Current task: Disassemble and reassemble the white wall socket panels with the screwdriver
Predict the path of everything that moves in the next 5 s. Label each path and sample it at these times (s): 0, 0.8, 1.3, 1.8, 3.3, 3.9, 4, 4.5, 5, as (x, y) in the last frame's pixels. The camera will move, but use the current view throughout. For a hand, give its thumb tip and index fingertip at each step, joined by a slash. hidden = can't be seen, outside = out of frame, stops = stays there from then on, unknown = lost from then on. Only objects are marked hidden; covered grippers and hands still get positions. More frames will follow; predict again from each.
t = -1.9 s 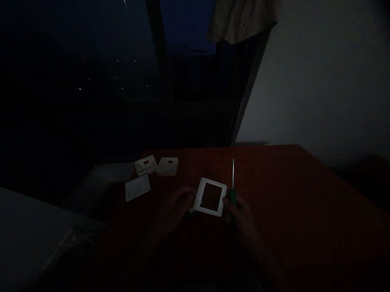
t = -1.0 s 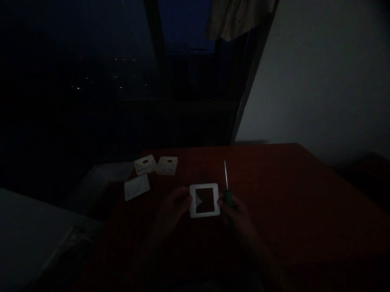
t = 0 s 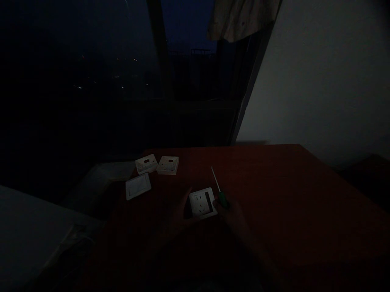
green-handled screwdriver: (221, 193) (215, 193) (214, 192) (213, 193) (216, 194) (216, 194) (216, 194) (215, 194) (191, 210)
white square socket cover frame: (204, 204) (203, 204) (203, 204) (202, 205) (166, 181) (165, 182) (166, 181) (165, 180) (162, 181)
white five-hole socket panel: (200, 204) (202, 203) (203, 204) (202, 205) (166, 181) (165, 182) (166, 181) (165, 180) (162, 181)
left hand: (200, 218)/(192, 188) (198, 220)/(197, 191) (200, 219)/(201, 190) (199, 220)/(200, 192) (166, 190)/(165, 182) (165, 192)/(166, 181) (165, 192)/(166, 181) (167, 187)/(167, 178) (149, 200)/(152, 193)
right hand: (214, 201)/(216, 200) (212, 202)/(211, 197) (212, 201)/(211, 198) (212, 200)/(209, 196) (215, 204)/(214, 206) (215, 204)/(213, 205) (215, 204)/(213, 205) (214, 204)/(212, 204) (199, 223)/(191, 210)

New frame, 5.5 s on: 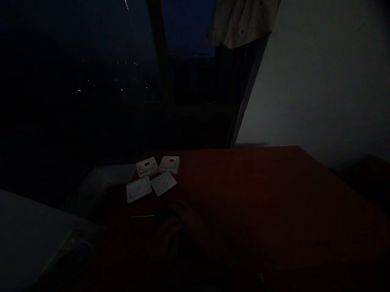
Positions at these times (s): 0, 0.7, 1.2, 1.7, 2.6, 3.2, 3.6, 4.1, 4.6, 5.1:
left hand: (173, 235)/(183, 222) (213, 202)/(219, 196) (213, 200)/(220, 194) (215, 200)/(221, 196) (214, 203)/(220, 193) stops
right hand: (173, 221)/(167, 208) (214, 198)/(209, 195) (214, 197)/(210, 194) stops

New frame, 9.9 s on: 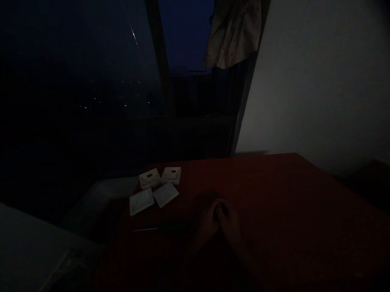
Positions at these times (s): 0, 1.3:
left hand: (218, 216)/(223, 203) (182, 204)/(183, 196)
right hand: (219, 206)/(215, 202) (213, 213)/(208, 207)

